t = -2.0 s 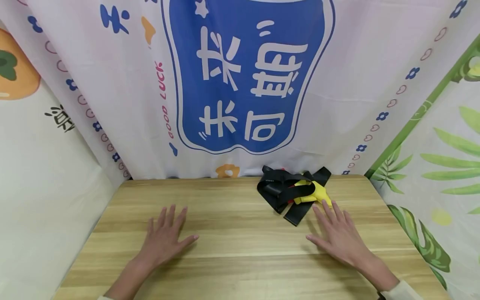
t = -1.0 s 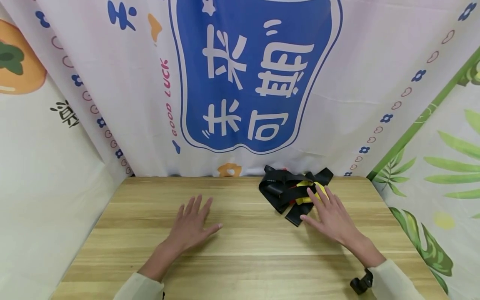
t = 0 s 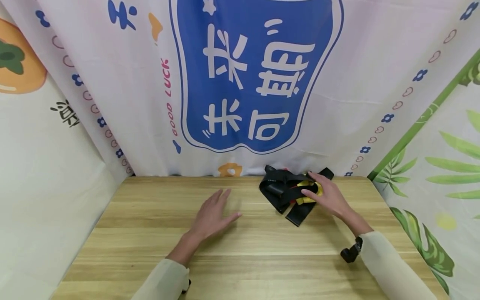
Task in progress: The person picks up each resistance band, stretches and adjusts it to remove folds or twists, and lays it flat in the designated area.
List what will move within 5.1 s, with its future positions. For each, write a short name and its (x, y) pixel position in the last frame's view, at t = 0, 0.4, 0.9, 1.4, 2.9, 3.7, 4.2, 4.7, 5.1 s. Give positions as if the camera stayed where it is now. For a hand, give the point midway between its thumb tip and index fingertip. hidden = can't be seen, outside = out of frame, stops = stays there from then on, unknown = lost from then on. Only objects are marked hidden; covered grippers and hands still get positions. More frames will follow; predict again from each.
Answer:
black resistance band: (290, 190) (290, 190) (290, 190) (290, 190) (288, 191) (289, 194) (287, 196) (282, 197) (278, 198)
left hand: (228, 200) (236, 198) (248, 196) (260, 195) (275, 199) (270, 201) (261, 201) (249, 201) (243, 202)
right hand: (299, 181) (298, 177) (294, 174) (288, 173) (278, 180) (281, 179) (286, 178) (289, 180) (291, 183)

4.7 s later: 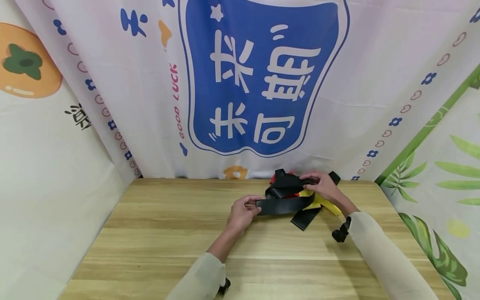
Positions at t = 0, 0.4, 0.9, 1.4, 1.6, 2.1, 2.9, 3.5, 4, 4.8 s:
black resistance band: (287, 200) (283, 201) (276, 202) (270, 203) (267, 203) (262, 206) (254, 215) (250, 216) (251, 216) (248, 220)
left hand: (254, 204) (248, 204) (239, 204) (230, 204) (227, 204) (220, 205) (211, 207) (207, 209) stops
right hand: (295, 183) (297, 186) (297, 188) (295, 192) (294, 194) (292, 199) (286, 205) (278, 212) stops

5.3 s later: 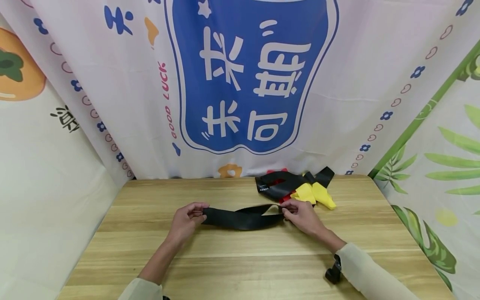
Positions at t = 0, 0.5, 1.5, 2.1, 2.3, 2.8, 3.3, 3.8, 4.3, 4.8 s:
black resistance band: (244, 219) (243, 219) (244, 216) (243, 217) (242, 217) (241, 215) (242, 208) (241, 210) (241, 212) (237, 212)
left hand: (201, 211) (201, 211) (201, 211) (198, 211) (197, 211) (195, 210) (194, 210) (194, 214) (196, 221) (194, 225)
right hand: (274, 208) (275, 206) (277, 212) (276, 213) (275, 210) (275, 207) (280, 198) (279, 195) (275, 190) (268, 187)

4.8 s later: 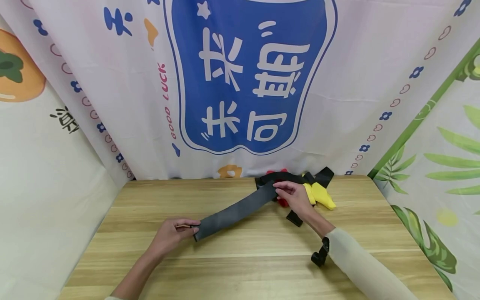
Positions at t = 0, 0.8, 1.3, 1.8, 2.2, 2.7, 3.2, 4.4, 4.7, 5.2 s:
black resistance band: (237, 212) (223, 214) (213, 219) (204, 225) (199, 230) (190, 234) (185, 237) (181, 244) stops
left hand: (193, 226) (185, 239) (179, 248) (170, 257) (167, 265) (165, 271) (162, 273) (162, 283) stops
right hand: (268, 187) (248, 181) (235, 181) (222, 184) (213, 186) (202, 188) (195, 193) (187, 201) stops

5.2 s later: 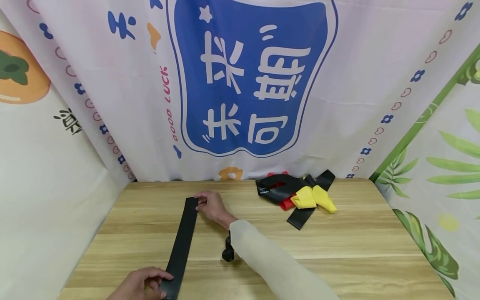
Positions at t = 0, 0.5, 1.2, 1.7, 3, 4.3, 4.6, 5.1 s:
black resistance band: (181, 247) (182, 247) (186, 237) stops
left hand: (163, 286) (160, 285) (168, 261) (178, 247) (210, 212) (237, 192) (243, 189) (248, 184)
right hand: (189, 203) (192, 201) (196, 199) (212, 198) (258, 198) (296, 182) stops

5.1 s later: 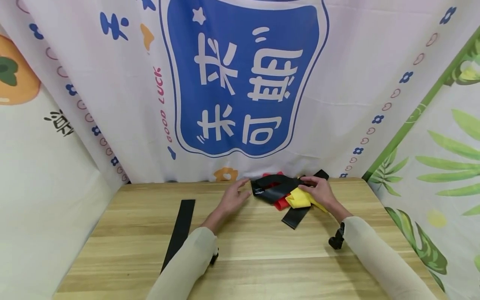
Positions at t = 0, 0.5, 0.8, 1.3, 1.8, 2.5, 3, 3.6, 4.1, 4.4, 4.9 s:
black resistance band with white print: (275, 189) (274, 190) (275, 189) (275, 189) (276, 190) (276, 192) (274, 193) (271, 193) (266, 194) (263, 201) (260, 204)
left hand: (244, 184) (248, 181) (250, 182) (250, 186) (252, 188) (249, 187) (242, 188) (239, 187) (231, 185) (228, 190) (226, 197)
right hand: (293, 182) (292, 185) (291, 185) (292, 186) (292, 186) (293, 187) (294, 185) (296, 183) (291, 189) (289, 196) (282, 197)

